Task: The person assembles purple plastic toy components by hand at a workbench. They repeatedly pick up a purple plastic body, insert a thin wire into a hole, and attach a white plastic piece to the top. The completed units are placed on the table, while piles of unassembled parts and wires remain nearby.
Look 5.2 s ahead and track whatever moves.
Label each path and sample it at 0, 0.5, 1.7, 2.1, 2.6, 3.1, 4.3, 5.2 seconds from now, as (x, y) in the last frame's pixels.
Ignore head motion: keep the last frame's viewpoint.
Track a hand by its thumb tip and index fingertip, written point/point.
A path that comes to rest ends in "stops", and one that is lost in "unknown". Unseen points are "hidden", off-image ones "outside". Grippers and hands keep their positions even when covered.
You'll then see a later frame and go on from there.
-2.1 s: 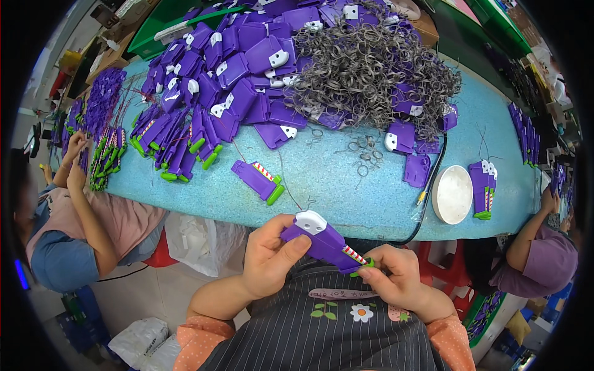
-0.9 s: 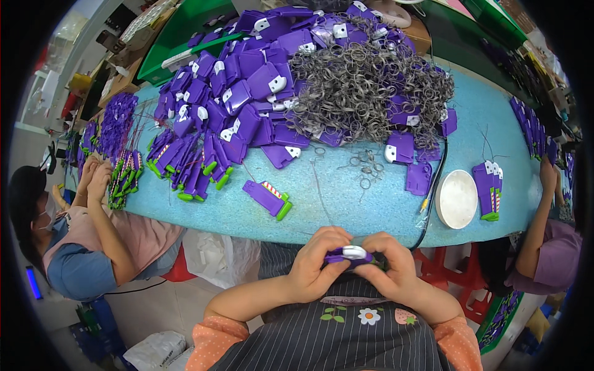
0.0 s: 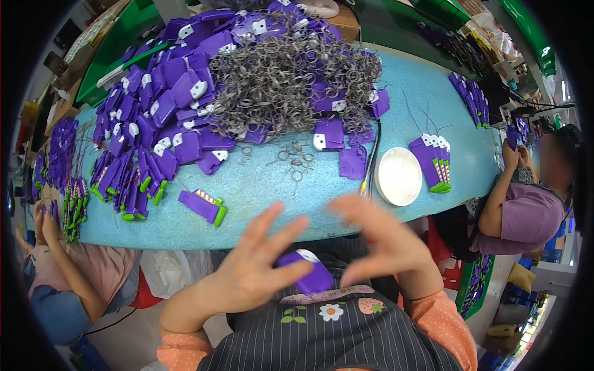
purple wing body with green tip and wire: (202, 206) (202, 206) (286, 276) (260, 255) (268, 258) (266, 256) (258, 250) (253, 252)
purple cover with white corner: (305, 272) (268, 241) (263, 205) stops
left hand: (280, 270)/(305, 260) (262, 257)/(259, 225) (288, 263)/(300, 251) (259, 257)/(267, 235) (273, 263)/(273, 244) (275, 264)/(272, 242) (268, 256)/(259, 239) (260, 258)/(257, 235)
right hand: (350, 264)/(348, 205) (278, 264)/(272, 212) (272, 193)/(261, 184) (287, 241)/(282, 227) (291, 242)/(290, 234) (287, 241)/(290, 233) (277, 243)/(264, 229) (270, 244)/(262, 232)

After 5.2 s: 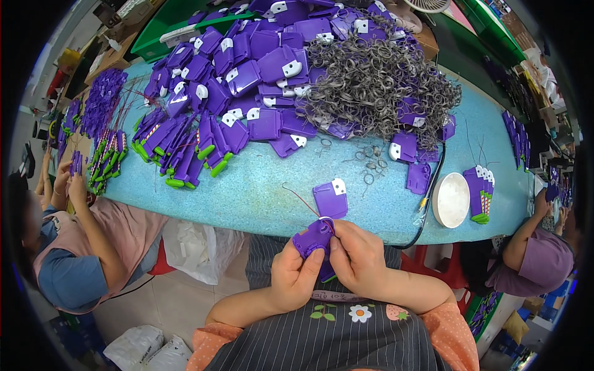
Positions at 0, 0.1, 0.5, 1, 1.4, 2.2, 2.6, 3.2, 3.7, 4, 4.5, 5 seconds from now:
purple wing body with green tip and wire: (317, 246) (317, 245) (294, 245) (305, 238) (368, 250) (383, 258) (368, 259) (373, 289) (325, 250) (308, 250) (330, 273) (341, 276)
purple cover with white corner: (330, 199) (330, 199) (330, 199) (330, 199) (330, 199) (330, 199) (330, 199) (330, 199) (330, 199) (330, 199) (372, 232) (345, 263)
small metal torsion spring: hidden hidden hidden hidden (381, 242) (427, 245) (389, 249) (393, 282) (330, 224) (316, 228) (340, 246) hidden
left hand: (319, 252)/(320, 229) (318, 252)/(317, 230) (294, 246)/(301, 223) (301, 231)/(306, 208) (356, 249)/(365, 230) (371, 262)/(382, 235) (361, 264)/(371, 241) (364, 293)/(375, 281) (324, 255)/(332, 230) (304, 255)/(306, 230) (333, 278)/(337, 251) (345, 283)/(350, 254)
right hand: (333, 240)/(328, 227) (335, 240)/(332, 230) (329, 208)/(329, 202) (350, 227)/(350, 219) (396, 249)/(397, 243) (431, 248)/(433, 245) (399, 252)/(396, 252) (398, 280)/(402, 269) (359, 245)/(351, 235) (332, 244)/(334, 228) (370, 237)/(375, 220) (353, 259)/(348, 243)

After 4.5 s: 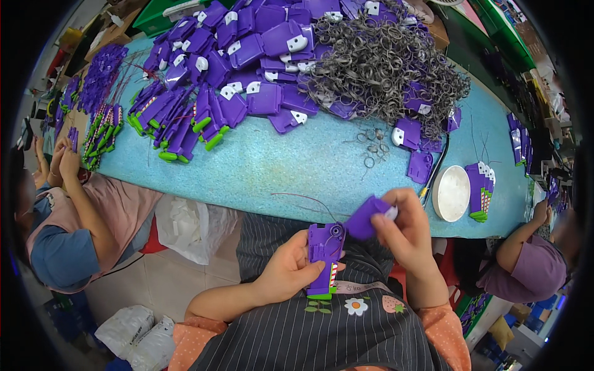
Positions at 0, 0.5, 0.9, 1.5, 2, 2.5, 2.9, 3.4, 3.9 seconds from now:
purple wing body with green tip and wire: (324, 258) (335, 263) (341, 264) (352, 256) (339, 230) (394, 234) (477, 183) (481, 192) (481, 192)
purple cover with white corner: (370, 218) (340, 249) (348, 248) (351, 245) (334, 222) (394, 228) (477, 172) (481, 179) (481, 179)
purple cover with white corner: (264, 98) (264, 98) (264, 98) (264, 98) (264, 98) (264, 98) (254, 85) (369, 279) (352, 225)
left hand: (326, 264)/(332, 236) (339, 269)/(346, 240) (337, 257)/(344, 243) (348, 253)/(354, 237) (334, 224)/(336, 212) (340, 214)/(341, 186) (247, 112)/(254, 83) (346, 279)/(368, 270) (334, 234)/(342, 207)
right hand: (368, 223)/(374, 206) (349, 245)/(344, 228) (360, 239)/(362, 221) (356, 255)/(365, 236) (352, 250)/(353, 246) (400, 240)/(408, 224) (481, 179)/(487, 175) (378, 303)/(368, 242) (352, 244)/(368, 198)

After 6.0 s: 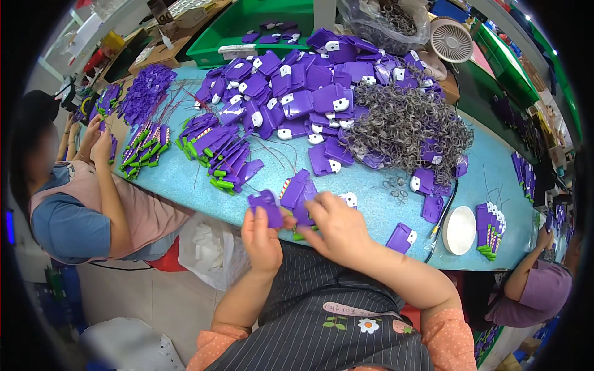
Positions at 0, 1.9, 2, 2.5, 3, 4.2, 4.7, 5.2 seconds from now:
purple wing body with green tip and wire: (266, 210) (363, 262) (365, 263) (361, 257) (364, 257) (372, 232) (361, 265) (383, 269)
purple wing body with green tip and wire: (305, 206) (321, 202) stops
small metal torsion spring: hidden hidden hidden hidden hidden (428, 197) (468, 231) (456, 252)
left hand: (256, 208)/(271, 205) (361, 270)/(362, 253) (363, 271)/(367, 253) (363, 256)/(368, 245) (363, 261)/(366, 241) (369, 224)/(373, 210) (358, 259)/(366, 242) (380, 272)/(390, 251)
right hand: (305, 239)/(311, 201) (384, 253)/(390, 243) (384, 254)/(390, 246) (393, 240)/(398, 219) (368, 256)/(366, 245) (427, 201)/(428, 202) (469, 235)/(474, 238) (461, 252)/(460, 253)

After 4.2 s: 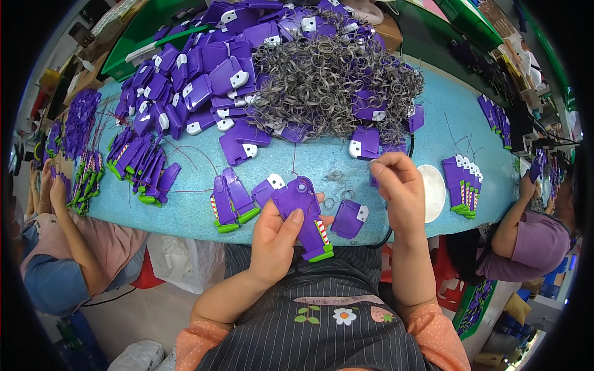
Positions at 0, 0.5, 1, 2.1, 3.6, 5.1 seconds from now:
purple cover with white corner: (350, 219) (350, 219) (350, 219) (349, 218) (328, 280) (333, 260)
purple wing body with green tip and wire: (305, 218) (308, 259) (334, 261) (313, 278) (324, 290) (333, 264)
small metal torsion spring: (373, 162) (434, 195) (418, 227) (317, 255) hidden hidden
left hand: (299, 211)/(304, 191) (294, 254)/(302, 231) (323, 264)/(332, 237) (307, 281)/(315, 255) (322, 286)/(325, 269) (324, 268)/(317, 238)
right hand: (371, 168)/(374, 168) (436, 200)/(443, 203) (425, 226)/(424, 228) (352, 230)/(364, 209) (340, 276)/(345, 269) (341, 267)/(337, 253)

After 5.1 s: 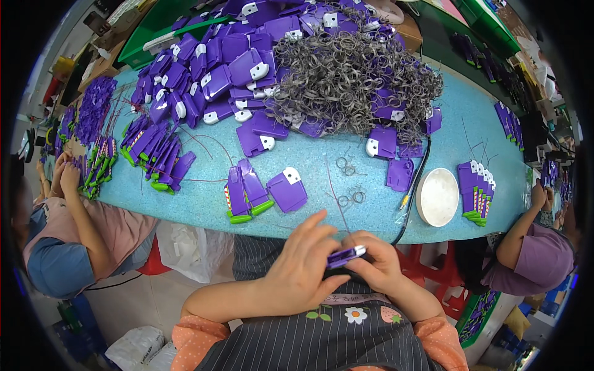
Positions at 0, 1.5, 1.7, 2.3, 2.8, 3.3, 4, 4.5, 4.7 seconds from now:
purple cover with white corner: (344, 257) (460, 173) stops
purple cover with white corner: (287, 190) (303, 197) (295, 176) stops
purple wing body with green tip and wire: (344, 261) (461, 187) stops
purple wing body with green tip and wire: (237, 195) (239, 213) (218, 204) (282, 227) (290, 242) (301, 250) (305, 273) (300, 245) (302, 246)
purple wing body with green tip and wire: (254, 187) (254, 187) (252, 184) (268, 189) stops
left hand: (334, 265)/(330, 234) (233, 217)/(242, 204) (210, 202)/(224, 193) (273, 214)/(287, 201) (289, 241)/(302, 223) (303, 255)/(309, 236) (303, 271)/(319, 256) (301, 251)/(301, 230) (301, 251)/(305, 224)
right hand: (351, 265)/(348, 251) (305, 225)/(304, 175) (275, 220)/(262, 192) (333, 245)/(319, 226) (330, 224)/(328, 214) (326, 236)/(329, 231) (369, 178)/(373, 170) (311, 240)/(306, 230) (316, 238)/(314, 228)

